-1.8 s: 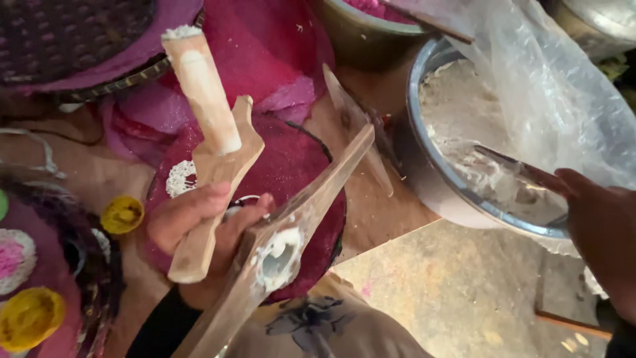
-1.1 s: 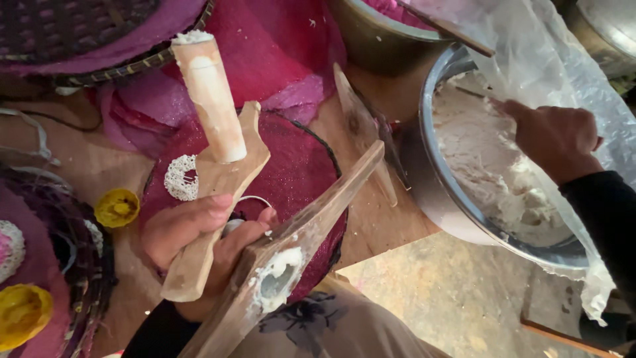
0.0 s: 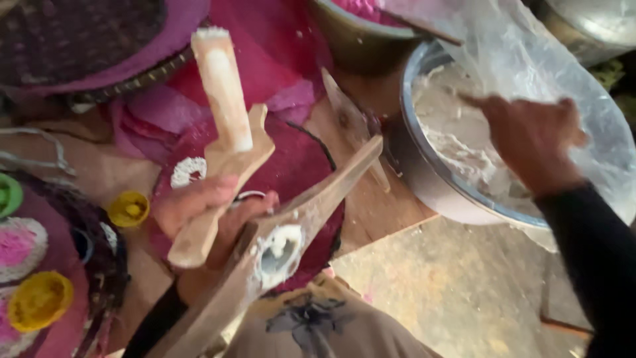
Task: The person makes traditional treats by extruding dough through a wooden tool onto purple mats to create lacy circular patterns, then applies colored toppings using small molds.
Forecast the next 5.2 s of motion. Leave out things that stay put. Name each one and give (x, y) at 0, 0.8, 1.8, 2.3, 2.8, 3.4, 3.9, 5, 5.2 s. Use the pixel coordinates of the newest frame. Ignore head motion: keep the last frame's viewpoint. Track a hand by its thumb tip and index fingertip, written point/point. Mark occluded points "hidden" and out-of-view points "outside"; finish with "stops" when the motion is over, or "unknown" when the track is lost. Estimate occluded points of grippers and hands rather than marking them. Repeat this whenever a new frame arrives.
wooden press plunger: (231, 159) (227, 151) (174, 87) (104, 56) (123, 69) (166, 69) (272, 91) (347, 169) (311, 203)
wooden press holder with metal barrel: (278, 254) (280, 238) (253, 174) (201, 110) (218, 126) (249, 145) (55, 106) (245, 227) (281, 234)
dough spatula: (467, 99) (465, 141) (387, 166) (377, 160) (312, 190) (346, 193) (482, 152) (449, 195) (449, 195)
left hand: (235, 177)/(238, 169) (260, 194)/(257, 185) (278, 120)/(251, 122) (216, 70)/(190, 74) (254, 81)/(219, 80) (252, 90)/(201, 86) (172, 96)/(129, 62) (268, 237)/(252, 211) (297, 249)/(281, 228)
right hand: (505, 116)/(486, 110) (514, 167)/(506, 154) (461, 172)/(447, 155) (451, 213)/(443, 187) (349, 243)/(347, 210) (370, 232)/(366, 205) (483, 190)/(473, 170) (339, 235)/(357, 138) (318, 254)/(321, 164)

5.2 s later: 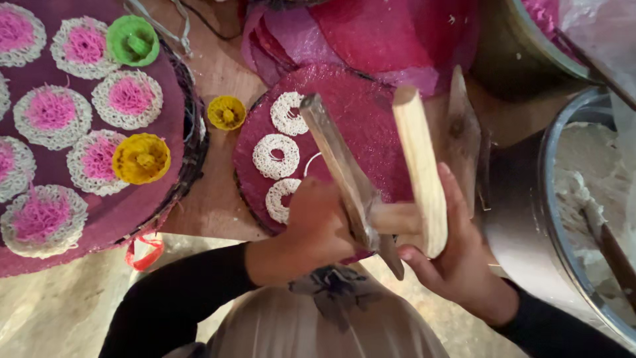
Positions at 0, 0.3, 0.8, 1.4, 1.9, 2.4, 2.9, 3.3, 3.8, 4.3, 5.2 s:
wooden press plunger: (419, 194) (404, 144) (389, 142) (331, 162) (344, 158) (307, 164) (407, 94) (351, 79) (333, 85) (311, 68) (346, 107)
wooden press holder with metal barrel: (363, 209) (352, 168) (341, 169) (302, 180) (319, 179) (282, 187) (352, 125) (301, 117) (290, 124) (276, 112) (321, 128)
thin white ring mold: (323, 173) (323, 173) (323, 173) (323, 173) (323, 173) (323, 173) (323, 173) (324, 173) (325, 176) (318, 164) (301, 136)
left hand: (371, 230)/(367, 204) (367, 196)/(360, 170) (195, 98)/(245, 100) (166, 106)/(199, 119) (194, 114)/(213, 128) (160, 113)/(187, 121) (337, 139)/(337, 108) (336, 114)/(326, 90) (327, 121)/(317, 98) (311, 108)/(296, 85) (193, 38)/(229, 65)
right hand: (401, 245)/(450, 163) (447, 212)/(404, 173) (472, 177)/(426, 174) (390, 183)/(380, 189) (400, 175)/(395, 164) (356, 188)/(363, 189) (450, 145)/(420, 144) (322, 189)/(330, 140) (317, 193)/(331, 138) (315, 141)/(318, 102) (393, 119)/(384, 139)

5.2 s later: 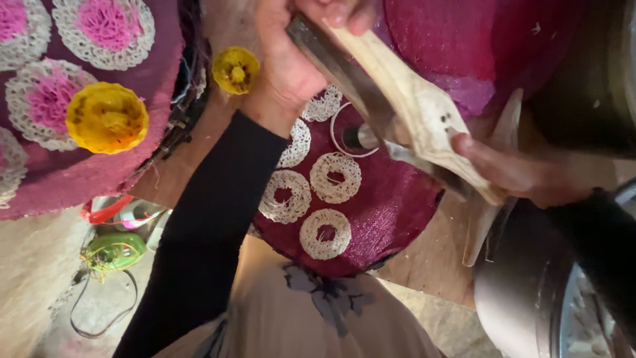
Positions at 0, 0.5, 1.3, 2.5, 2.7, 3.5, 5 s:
wooden press plunger: (425, 117) (404, 116) (374, 97) (368, 53) (366, 51) (389, 76) (369, 151)
wooden press holder with metal barrel: (386, 131) (370, 133) (338, 103) (316, 81) (318, 81) (348, 104) hidden
thin white ring mold: (355, 130) (355, 130) (355, 130) (384, 111) (392, 128) (436, 215) hidden
small round tray with purple mat: (348, 169) (348, 169) (348, 169) (348, 169) (348, 169) (361, 146) (380, 162)
left hand: outside/(307, 25) outside/(281, 21) outside/(253, 20) (392, 95)/(376, 51) (386, 101)/(368, 59) (412, 129)/(406, 93) (379, 175)/(381, 137)
right hand: (465, 141)/(438, 153) (433, 138)/(438, 136) (405, 121)/(437, 163) (363, 123)/(393, 80) (377, 125)/(406, 84) (466, 147)/(476, 133) (542, 295)/(550, 265)

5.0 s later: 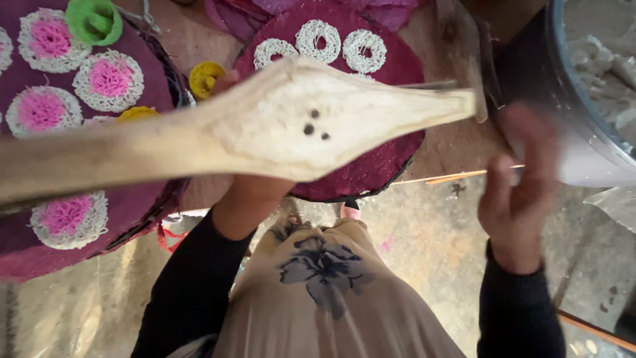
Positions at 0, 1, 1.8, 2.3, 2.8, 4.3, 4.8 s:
wooden press plunger: (293, 121) (550, 128) (346, 59) (356, 59) (353, 32) outside outside
wooden press holder with metal barrel: hidden (301, 191) (332, 218) (358, 207) (403, 156) (326, 73) (345, 89)
dough spatula: hidden hidden (634, 122) (615, 169) outside (398, 116) (441, 130)
left hand: (317, 137)/(294, 104) (318, 211)/(323, 174) (327, 179)/(332, 130) (362, 153)/(364, 106) (411, 105)/(389, 80) outside (348, 27)/outside
right hand: (501, 164)/(508, 132) outside/(615, 1) outside outside outside (407, 190)/(421, 148) (454, 171)/(457, 133)

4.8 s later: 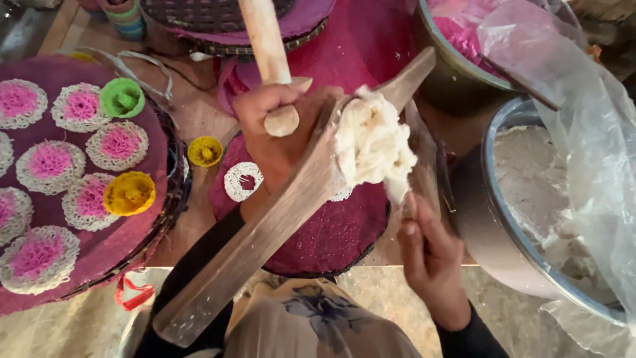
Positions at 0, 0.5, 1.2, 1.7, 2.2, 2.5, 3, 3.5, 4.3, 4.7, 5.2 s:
wooden press plunger: (276, 85) (283, 41) (367, 230) (352, 162) (290, 219) (291, 167) (244, 203) (196, 257) (215, 234) (191, 260) (224, 187)
wooden press holder with metal barrel: (328, 154) (269, 115) (214, 150) (248, 219) (268, 249) (253, 217) (226, 249) (185, 291) (208, 262) (165, 295) (186, 244)
dough spatula: (399, 191) (606, 190) (528, 225) hidden hidden hidden hidden hidden hidden hidden hidden
left hand: (332, 114)/(302, 88) (284, 99)/(257, 70) (241, 149)/(238, 117) (271, 220)/(252, 200) (300, 262)/(281, 240) (262, 231)/(247, 207) outside/(31, 247) (12, 327)/(47, 323) (52, 305)/(71, 304) (21, 336)/(41, 333) (147, 286)/(122, 243)
right hand: (410, 223)/(412, 194) (571, 255)/(557, 249) (354, 213)/(357, 169) (350, 206)/(359, 122) (308, 271)/(290, 183) (333, 211)/(302, 198) (328, 171)/(326, 192) (242, 224)/(260, 246) (268, 203)/(295, 202) (238, 238)/(270, 230) (251, 180)/(261, 201)

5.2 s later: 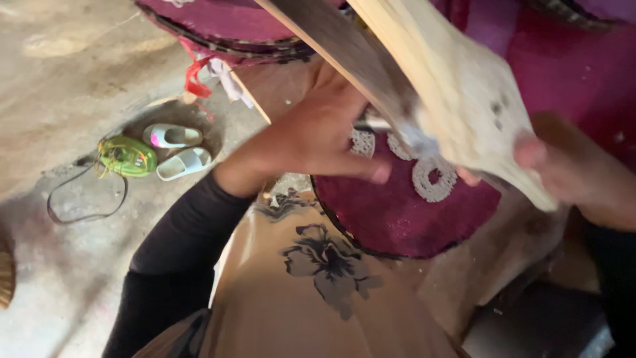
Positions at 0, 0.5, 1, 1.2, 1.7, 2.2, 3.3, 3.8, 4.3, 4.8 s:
wooden press plunger: (472, 109) (325, 91) (338, 100) (357, 93) (544, 218) (571, 233) (516, 203) (527, 214) (553, 189) (529, 150)
wooden press holder with metal barrel: (407, 124) (320, 110) (231, 96) (260, 80) (477, 198) (529, 218) (483, 177) (492, 191) (509, 137) (489, 108)
thin white ring mold: (356, 142) (356, 162) (393, 179) (402, 194) (418, 194) (442, 193) stops
left hand: (384, 135)/(399, 67) (321, 129)/(334, 103) (347, 144)/(347, 91) (371, 145)/(372, 93) (505, 207)/(524, 167) (571, 54)/(575, 105) (500, 54)/(488, 84) (513, 63)/(512, 98) (536, 217)/(553, 181) (517, 190)/(536, 153)
right hand: (531, 145)/(467, 153) (371, 168)/(398, 135) (401, 199)/(445, 159) (411, 221)/(464, 183) (615, 321)/(558, 246) (565, 272)/(502, 254) (516, 240)/(505, 280) (524, 252)/(516, 301) (551, 258)/(523, 229) (448, 221)/(479, 204)

